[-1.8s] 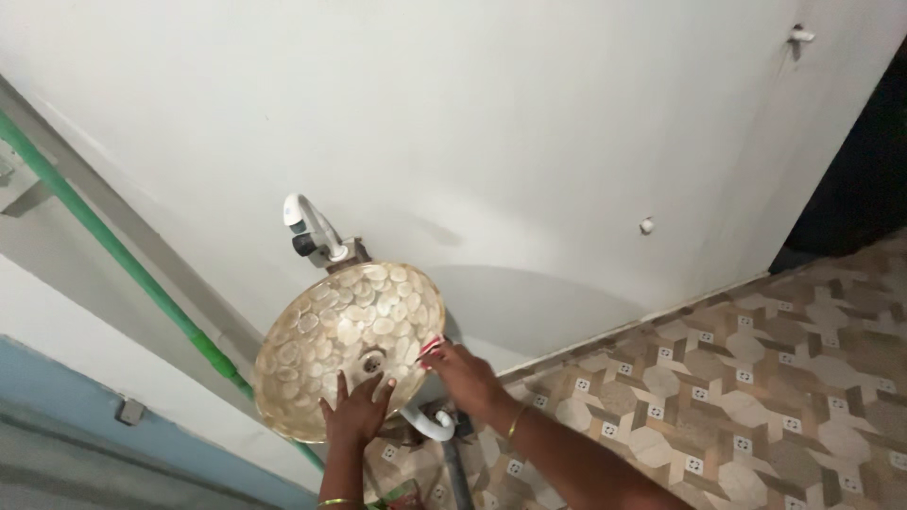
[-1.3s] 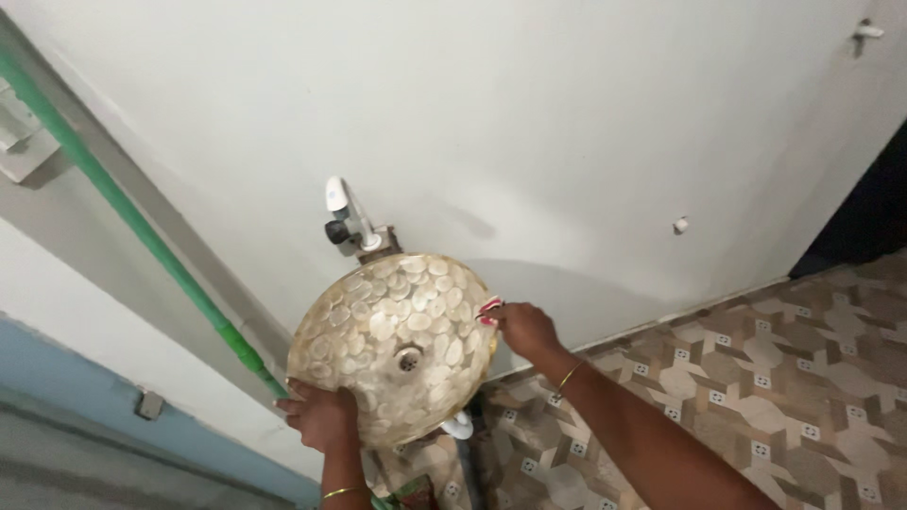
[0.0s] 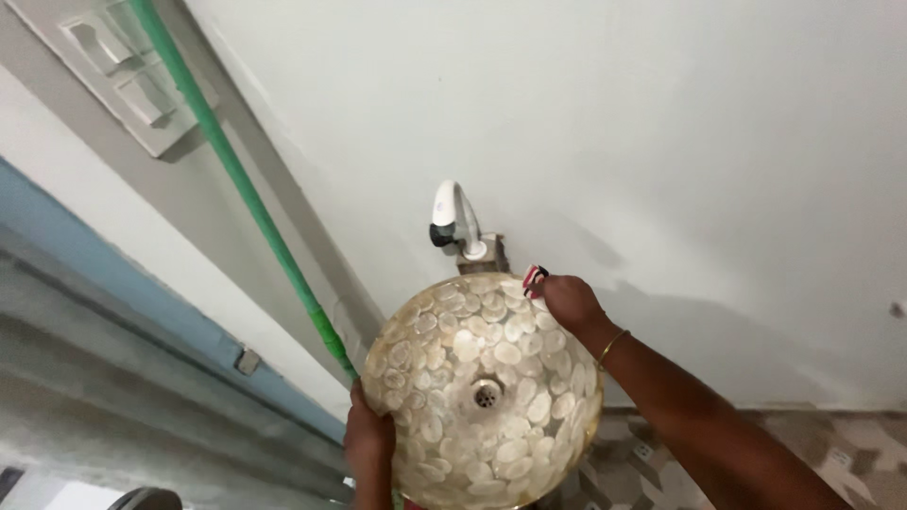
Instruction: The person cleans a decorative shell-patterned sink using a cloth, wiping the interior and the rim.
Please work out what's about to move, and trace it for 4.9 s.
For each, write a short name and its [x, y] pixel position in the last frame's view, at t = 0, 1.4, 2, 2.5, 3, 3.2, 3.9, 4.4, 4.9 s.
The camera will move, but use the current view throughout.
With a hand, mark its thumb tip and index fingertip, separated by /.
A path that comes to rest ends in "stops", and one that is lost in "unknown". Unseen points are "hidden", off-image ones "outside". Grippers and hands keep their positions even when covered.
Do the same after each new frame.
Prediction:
red, white and black striped cloth: [536, 282] [593, 326] [566, 452] [443, 460] [477, 479] [537, 453] [551, 310] [497, 277] [502, 275]
left hand: [387, 413]/[355, 378] [375, 401]/[364, 413] [379, 402]/[370, 409] [380, 405]/[366, 408] [377, 412]/[363, 410] [378, 412]/[360, 406] [379, 412]/[355, 410] stops
right hand: [543, 290]/[541, 293] [585, 354]/[586, 357] [541, 476]/[546, 461] [457, 500]/[436, 476] outside/[476, 501] [545, 490]/[534, 471] [573, 330]/[550, 309] [518, 289]/[498, 279] [517, 285]/[498, 273]

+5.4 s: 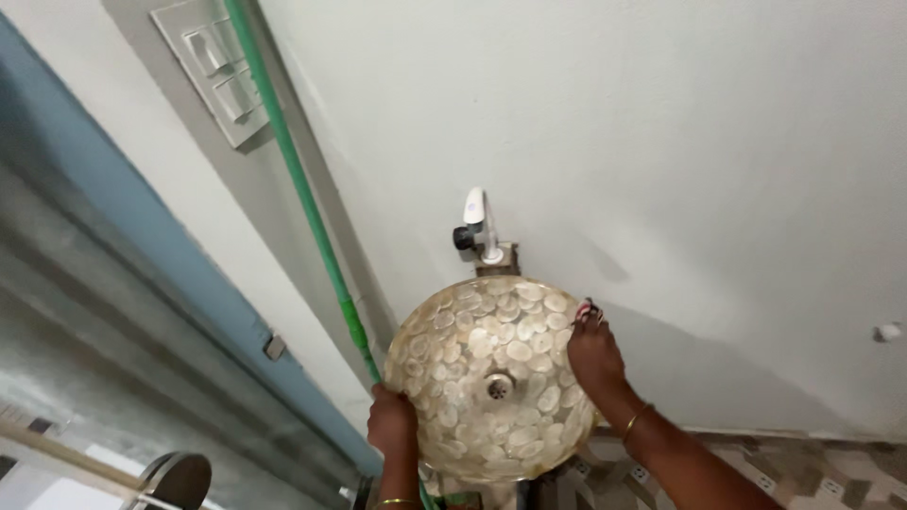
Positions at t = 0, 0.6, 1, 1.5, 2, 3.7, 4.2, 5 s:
red, white and black striped cloth: [588, 313] [487, 452] [458, 457] [492, 460] [481, 463] [592, 397] [602, 345] [549, 291]
right hand: [586, 336]/[589, 312] [496, 468]/[488, 452] [479, 483]/[455, 458] [510, 485]/[493, 468] [492, 491]/[481, 471] [619, 431]/[597, 406] [606, 375]/[599, 350] [553, 309]/[545, 296]

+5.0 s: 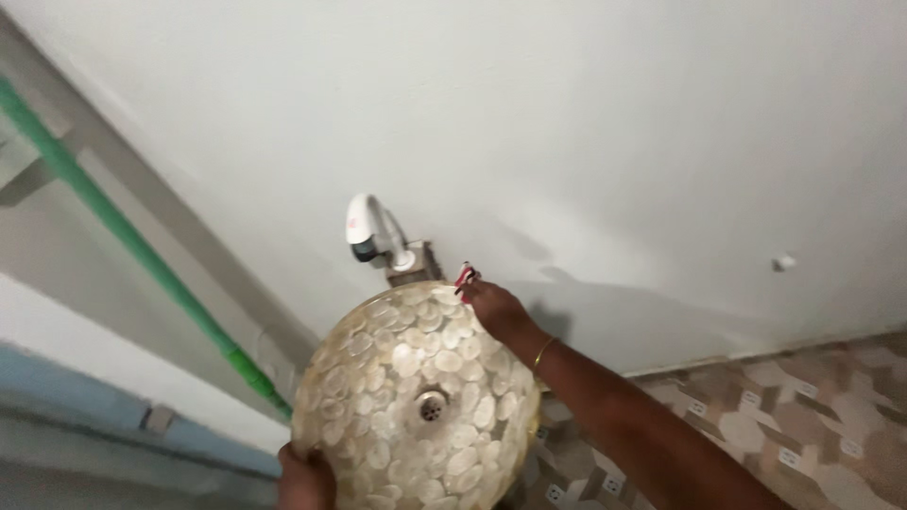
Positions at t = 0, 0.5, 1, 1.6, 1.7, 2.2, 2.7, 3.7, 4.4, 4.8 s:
red, white and black striped cloth: [466, 282] [433, 274] [509, 289] [544, 414] [530, 441] [384, 489] [274, 454] [325, 301] stops
left hand: [315, 449]/[294, 444] [318, 445]/[300, 445] [321, 437]/[308, 439] [322, 431]/[310, 437] [319, 432]/[309, 437] [300, 424]/[311, 420] outside/[275, 476] [296, 374]/[295, 375] [304, 359]/[308, 369] [303, 357]/[307, 366]
right hand: [473, 300]/[463, 287] [444, 289]/[433, 281] [502, 311]/[506, 304] [521, 453]/[534, 437] [499, 480]/[514, 458] outside [313, 464]/[282, 478] [342, 305]/[326, 309] stops

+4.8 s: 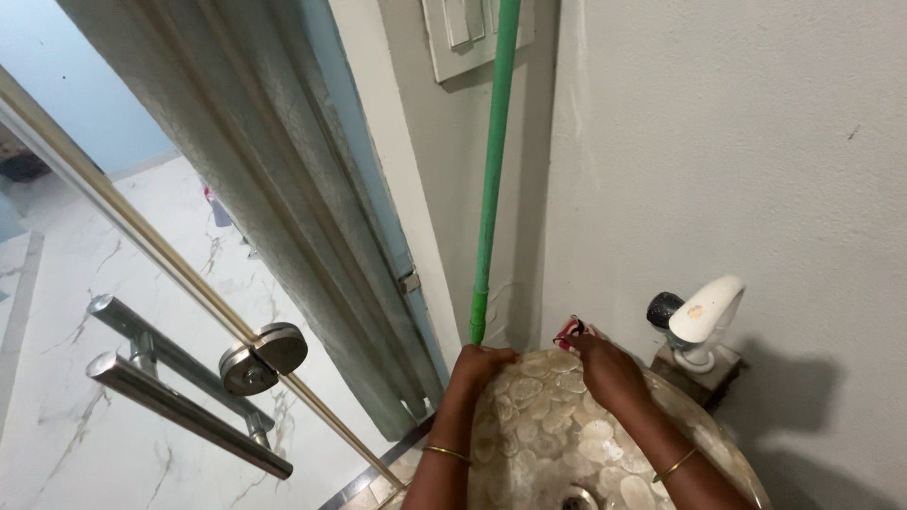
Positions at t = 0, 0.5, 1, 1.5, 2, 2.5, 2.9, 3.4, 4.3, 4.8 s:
red, white and black striped cloth: [571, 333] [572, 335] [571, 335] [564, 334] [464, 372] [517, 337] [500, 350] [429, 450] [433, 407] [432, 419]
left hand: [511, 354]/[507, 362] [511, 354]/[509, 360] [503, 366]/[503, 361] [461, 453]/[447, 421] [464, 445]/[453, 434] [464, 450]/[453, 437] [462, 430]/[450, 430] [394, 441]/[432, 425] [467, 472]/[452, 452] [468, 481]/[450, 455]
right hand: [586, 354]/[569, 342] [584, 355]/[569, 346] [585, 354]/[569, 344] [580, 353]/[564, 341] [479, 391]/[458, 387] [519, 357]/[502, 348] [513, 378]/[493, 362] [454, 486]/[431, 465] [439, 440]/[432, 441] [443, 442]/[431, 436]

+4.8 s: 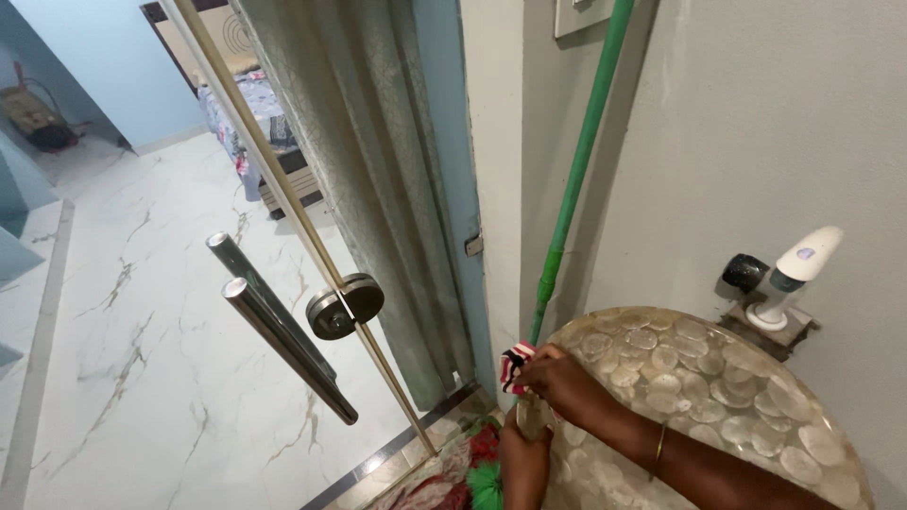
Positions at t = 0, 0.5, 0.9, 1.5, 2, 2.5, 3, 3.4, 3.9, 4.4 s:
red, white and black striped cloth: [517, 367] [522, 354] [526, 348] [518, 357] [510, 362] [521, 333] [514, 343] [507, 372] [503, 381] [596, 304]
right hand: [528, 388]/[516, 383] [529, 374]/[521, 371] [532, 369]/[520, 363] [521, 370]/[526, 372] [517, 376]/[522, 378] [514, 352]/[523, 353] [510, 351]/[520, 366] [507, 377]/[516, 386] [515, 398]/[517, 397] [600, 312]/[595, 314]

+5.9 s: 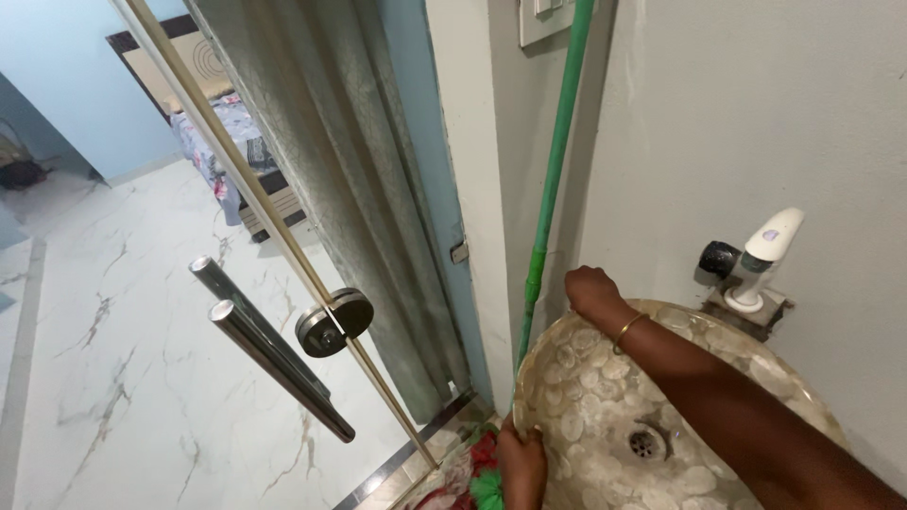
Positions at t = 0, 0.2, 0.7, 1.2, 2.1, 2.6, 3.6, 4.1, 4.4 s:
red, white and black striped cloth: hidden [570, 306] [554, 311] [585, 296] [533, 330] [660, 295] [851, 410] outside outside
left hand: [533, 428]/[524, 410] [533, 430]/[523, 409] [533, 428]/[521, 409] [532, 433]/[521, 419] [527, 430]/[506, 415] [531, 428]/[508, 413] [516, 429]/[498, 392] [531, 434]/[511, 408] [526, 438]/[505, 409]
right hand: [576, 304]/[582, 299] [576, 314]/[583, 314] [561, 322]/[556, 324] [590, 316]/[576, 313] [543, 345]/[526, 345] [660, 309]/[657, 314] [821, 433]/[823, 438] outside outside

